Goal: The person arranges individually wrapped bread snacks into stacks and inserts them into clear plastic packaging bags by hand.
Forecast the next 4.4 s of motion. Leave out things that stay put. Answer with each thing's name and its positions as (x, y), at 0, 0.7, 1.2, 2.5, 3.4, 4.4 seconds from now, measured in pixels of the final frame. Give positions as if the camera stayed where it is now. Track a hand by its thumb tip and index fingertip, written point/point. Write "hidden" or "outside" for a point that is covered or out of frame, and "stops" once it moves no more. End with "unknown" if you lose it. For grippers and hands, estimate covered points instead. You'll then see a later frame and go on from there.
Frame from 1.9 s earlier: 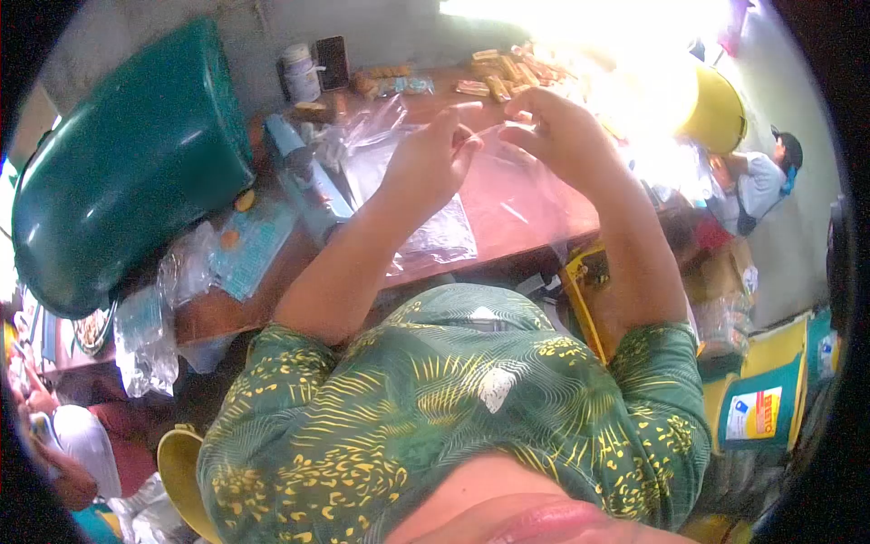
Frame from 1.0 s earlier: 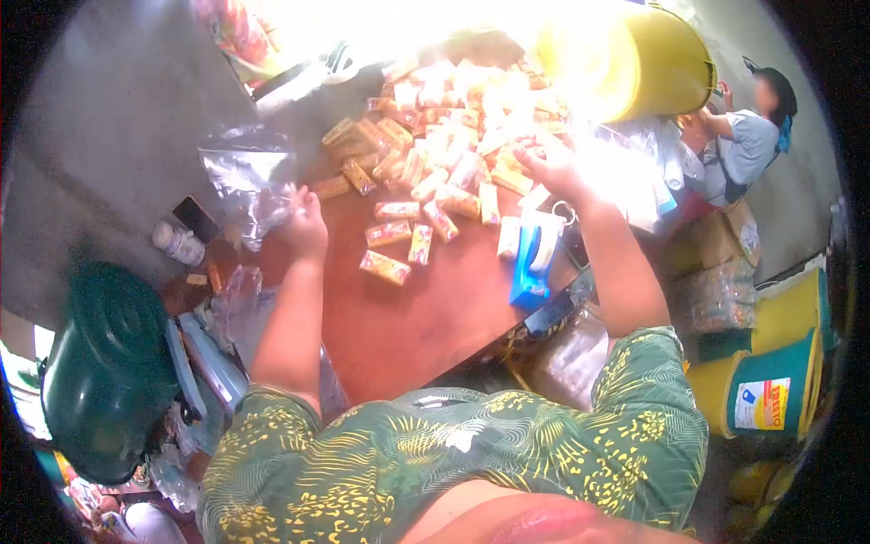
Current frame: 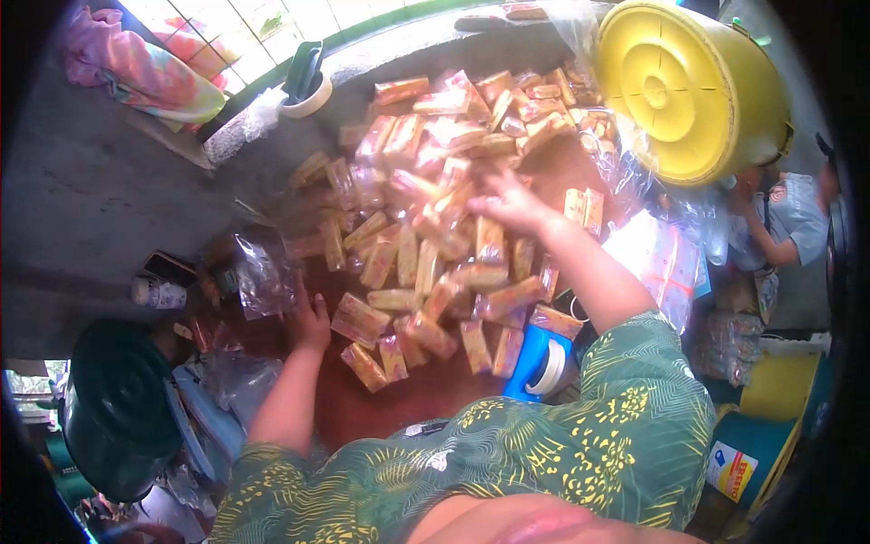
clear plastic bag: (262, 272) (244, 292) (245, 291) (248, 319) hidden hidden
pile of wrapped bread snacks: (442, 224) (418, 239) (409, 248) (361, 301) (431, 219) (436, 276)
left hand: (316, 297)/(296, 271) (299, 307)/(286, 293) (301, 303)/(290, 291) (294, 296)/(290, 288) (305, 479)/(296, 476) (318, 465)/(314, 464)
right hand: (470, 207)/(482, 179) (513, 95)/(516, 92) (468, 110)/(467, 107) (480, 220)/(483, 193) (559, 201)/(534, 176) (505, 217)/(513, 193)

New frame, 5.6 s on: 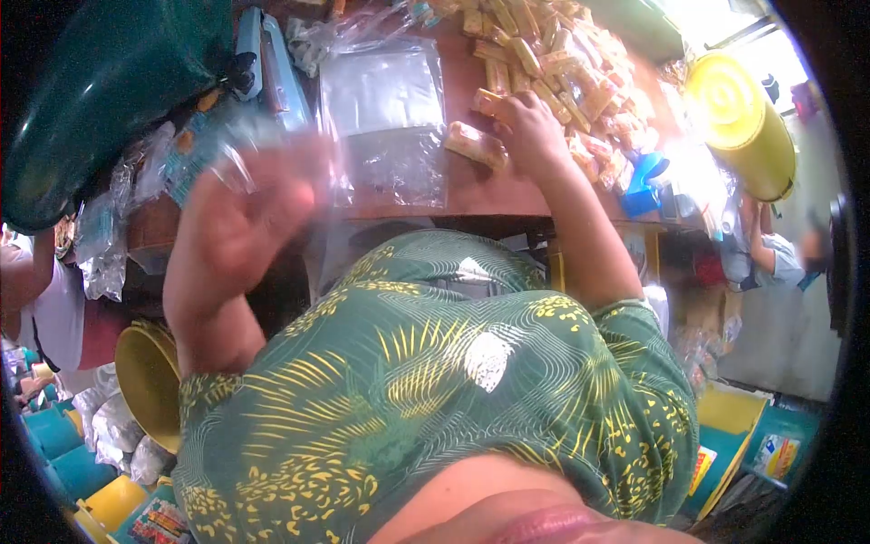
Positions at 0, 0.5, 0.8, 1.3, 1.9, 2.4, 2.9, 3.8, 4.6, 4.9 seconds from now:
clear plastic bag: (265, 156) (427, 72) (454, 89) (332, 199) (335, 173) (410, 174) (491, 185) (500, 192) (519, 180) (523, 183)
wrapped bread snack: (476, 146) (481, 144) (477, 171) (467, 164) stops
wrapped bread snack: (492, 106) (515, 131) (506, 163) (475, 138) stops
left hand: (301, 192)/(321, 154) (467, 134)/(448, 90) (463, 183)/(471, 117) (337, 274)/(352, 230) (358, 231)/(364, 208) (462, 228)/(478, 189) (531, 245)/(531, 224) (530, 225)/(528, 217) (559, 239)/(560, 231) (551, 240)/(562, 236)
right hand: (502, 123)/(497, 104) (537, 136)/(532, 123) (523, 187)/(524, 164) (571, 353)/(565, 344) (561, 262)/(562, 257) (545, 248)/(543, 245) (548, 259)/(547, 257) (537, 235)/(544, 233) (560, 235)/(560, 249) (561, 235)/(561, 250)

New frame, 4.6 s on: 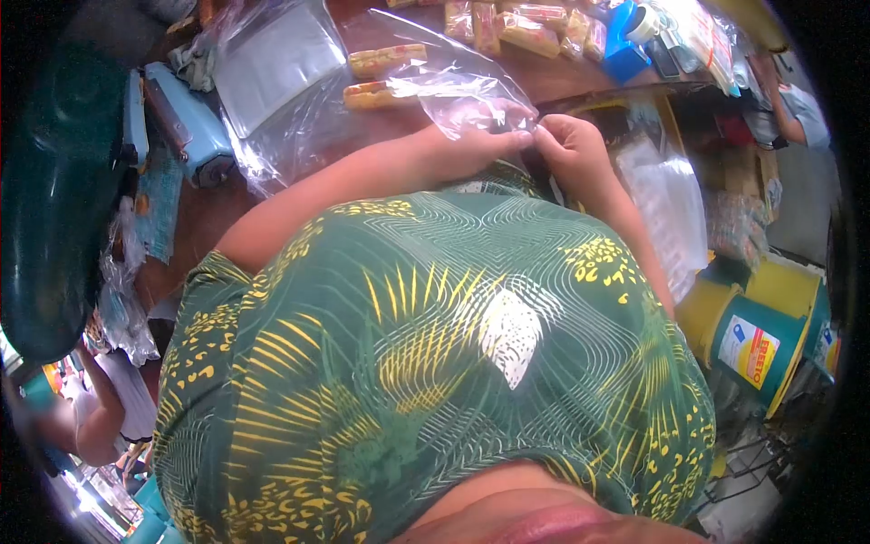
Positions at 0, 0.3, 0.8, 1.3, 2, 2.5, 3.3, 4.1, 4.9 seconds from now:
clear plastic bag: (455, 84) (462, 85) (465, 79) (468, 90) (475, 82) (473, 89) (479, 91) (482, 98) (489, 98)
left hand: (529, 139)/(532, 127) (520, 142)/(537, 131) (518, 144)/(527, 122) (513, 161)/(505, 138) (524, 157)/(510, 142) (524, 155)/(516, 139) (541, 158)/(535, 143) (537, 158)/(528, 153) (539, 166)/(526, 169)
right hand: (533, 131)/(540, 147) (534, 132)/(542, 148) (534, 148)/(529, 161) (549, 198)/(560, 194) (565, 200)/(565, 191) (538, 164)/(546, 154) (551, 148)/(552, 155) (566, 226)/(578, 216) (564, 224)/(561, 203)

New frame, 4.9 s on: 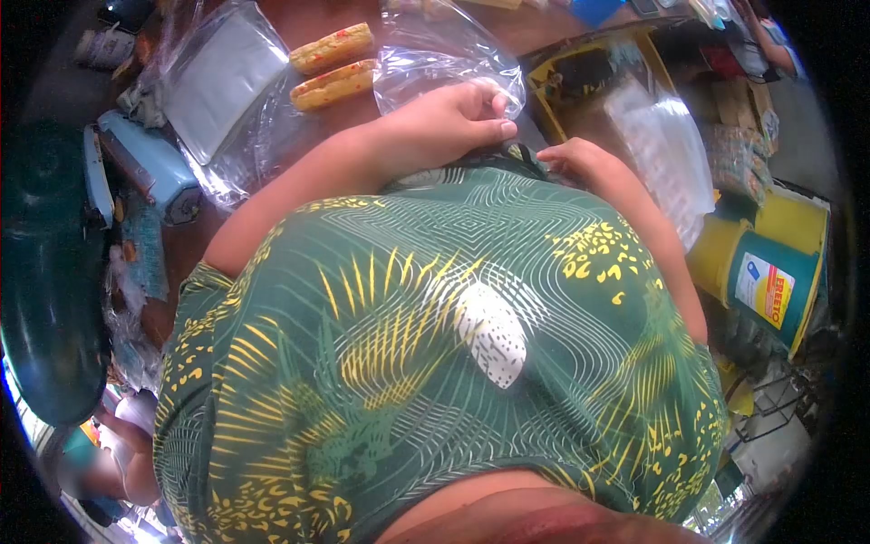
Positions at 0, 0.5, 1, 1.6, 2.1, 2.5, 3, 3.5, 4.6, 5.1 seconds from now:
clear plastic bag: (446, 65) (451, 72) (455, 68) (469, 63) (464, 57) (448, 62) (354, 86) (345, 108) hidden hidden
left hand: (516, 131)/(502, 137) (524, 146)/(513, 146) (527, 148)/(515, 148) (571, 166)/(540, 127) (550, 167)/(535, 135) (496, 186)/(477, 145) (330, 228)/(324, 218) (317, 193)/(308, 188) (324, 250)/(318, 254) (289, 284)/(284, 290)
right hand: (555, 190)/(547, 168) (579, 171)/(572, 156) (586, 128)/(581, 118) (571, 112)/(565, 100) (611, 125)/(609, 121) (600, 159)/(595, 143) (559, 179)/(559, 195) (499, 144)/(508, 138) (575, 190)/(577, 193) (550, 146)/(554, 138)

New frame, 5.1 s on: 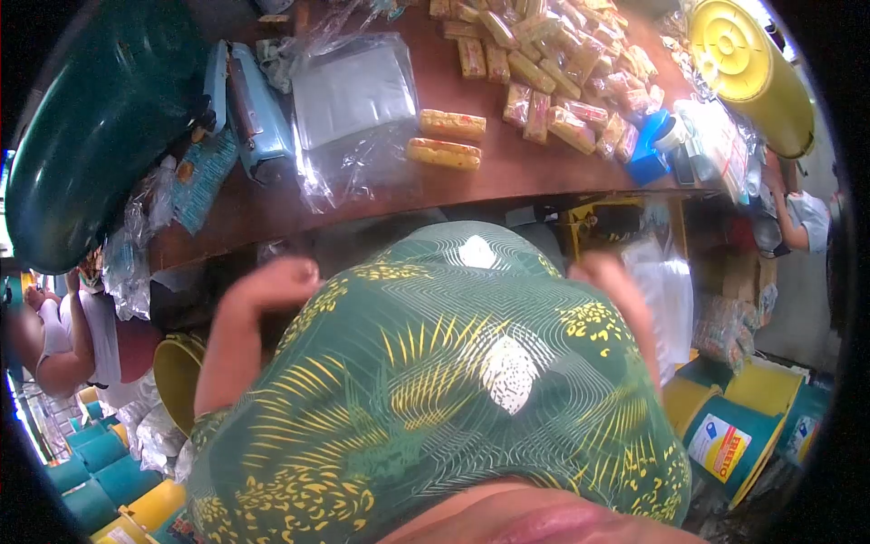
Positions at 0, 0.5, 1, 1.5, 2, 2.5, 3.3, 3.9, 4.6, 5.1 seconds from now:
clear plastic bag: hidden (373, 83) (399, 110) (406, 107) (425, 104) (422, 103) (425, 114) (423, 105) (395, 94) (390, 97)
wrapped bread snack: (444, 154) (464, 150) (482, 166) (481, 173) (487, 193) (488, 179) (487, 191) (458, 183) (427, 176) (423, 171)
wrapped bread snack: (451, 125) (470, 121) (467, 137) (479, 147) (487, 169) (488, 155) (490, 172) (460, 162) (427, 153) (422, 149)
wrapped bread snack: (571, 131) (571, 131) (571, 131) (603, 113) (498, 144) (490, 125) hidden hidden (426, 129) (422, 126)
wrapped bread snack: hidden hidden hidden hidden hidden (600, 104) (527, 110) (523, 161) (683, 281) (681, 277)
wrapped bread snack with dark spots: hidden hidden hidden hidden hidden (588, 112) (502, 132) (491, 200) (661, 291) (659, 282)
left hand: (321, 288)/(312, 292) (461, 169)/(420, 102) (470, 179)/(447, 124) (469, 193)/(441, 138) (476, 211)/(468, 127) (482, 200)/(452, 118) (479, 206)/(471, 137) (493, 211)/(499, 139) (432, 187)/(423, 116) (434, 183)/(418, 113)
right hand: (574, 271)/(578, 266) (476, 163)/(477, 127) (494, 185)/(502, 162) (613, 136)/(628, 118) (549, 127)/(556, 116) (611, 127)/(615, 104) (519, 153)/(532, 99) (518, 214)/(547, 132) (672, 287)/(692, 289) (668, 283)/(690, 286)

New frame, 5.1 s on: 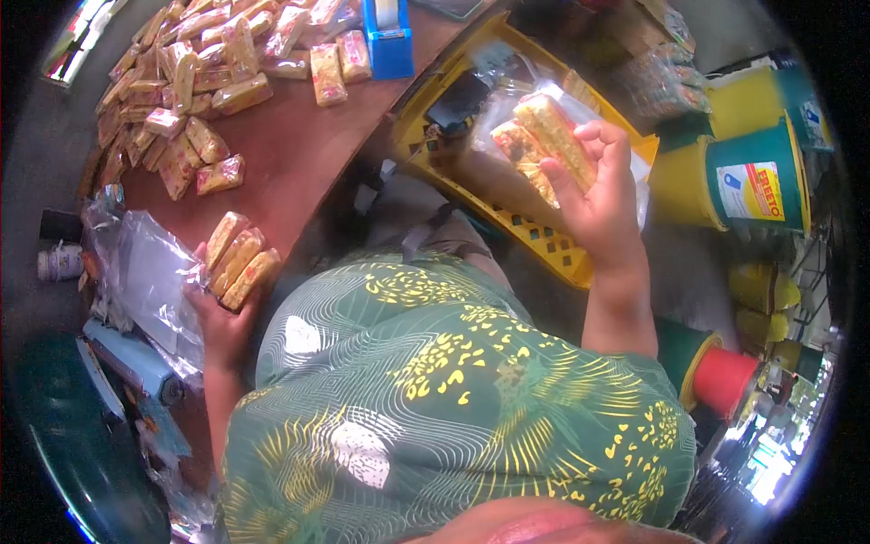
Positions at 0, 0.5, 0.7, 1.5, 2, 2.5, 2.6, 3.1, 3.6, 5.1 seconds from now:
clear plastic bag: (170, 269) (182, 266) (184, 268) (182, 233) (176, 205) (170, 201) (67, 235) (46, 320) (181, 274) (166, 249)
wrapped bread snack: (250, 279) (261, 272) (265, 272) (283, 276) (275, 256) (262, 259) (259, 260) (254, 278) (243, 259) (197, 293)
wrapped bread snack: (235, 261) (246, 252) (249, 253) (273, 253) (259, 237) (250, 237) (247, 240) (239, 253) (233, 244) (202, 277)
wrapped bread snack: (223, 239) (229, 230) (234, 229) (262, 228) (243, 220) (235, 218) (232, 220) (219, 231) (223, 231) (207, 259)
wrapped bread snack: (556, 139) (508, 45) (415, 20) (267, 164) (228, 207) (225, 197) (223, 199) (207, 213) (211, 225) (220, 245)
wrapped bread snack: hidden hidden hidden (238, 156) (214, 193) (216, 181) (214, 183) (199, 194) (201, 222) (232, 232)
left hand: (262, 284)/(201, 248) (271, 283)/(205, 248) (277, 282)/(208, 248) (292, 298)/(230, 233) (282, 274)/(234, 216) (199, 232)/(166, 194) (94, 250)/(51, 247) (84, 331)/(44, 313) (213, 276)/(183, 247) (229, 313)/(188, 289)
right hand: (544, 163)/(578, 138) (497, 54)/(523, 43) (410, 36)/(434, 12) (279, 177)/(272, 150) (245, 235)/(213, 182) (284, 257)/(225, 190) (283, 258)/(224, 191) (277, 288)/(223, 198) (257, 271)/(230, 195) (264, 243)/(220, 214)

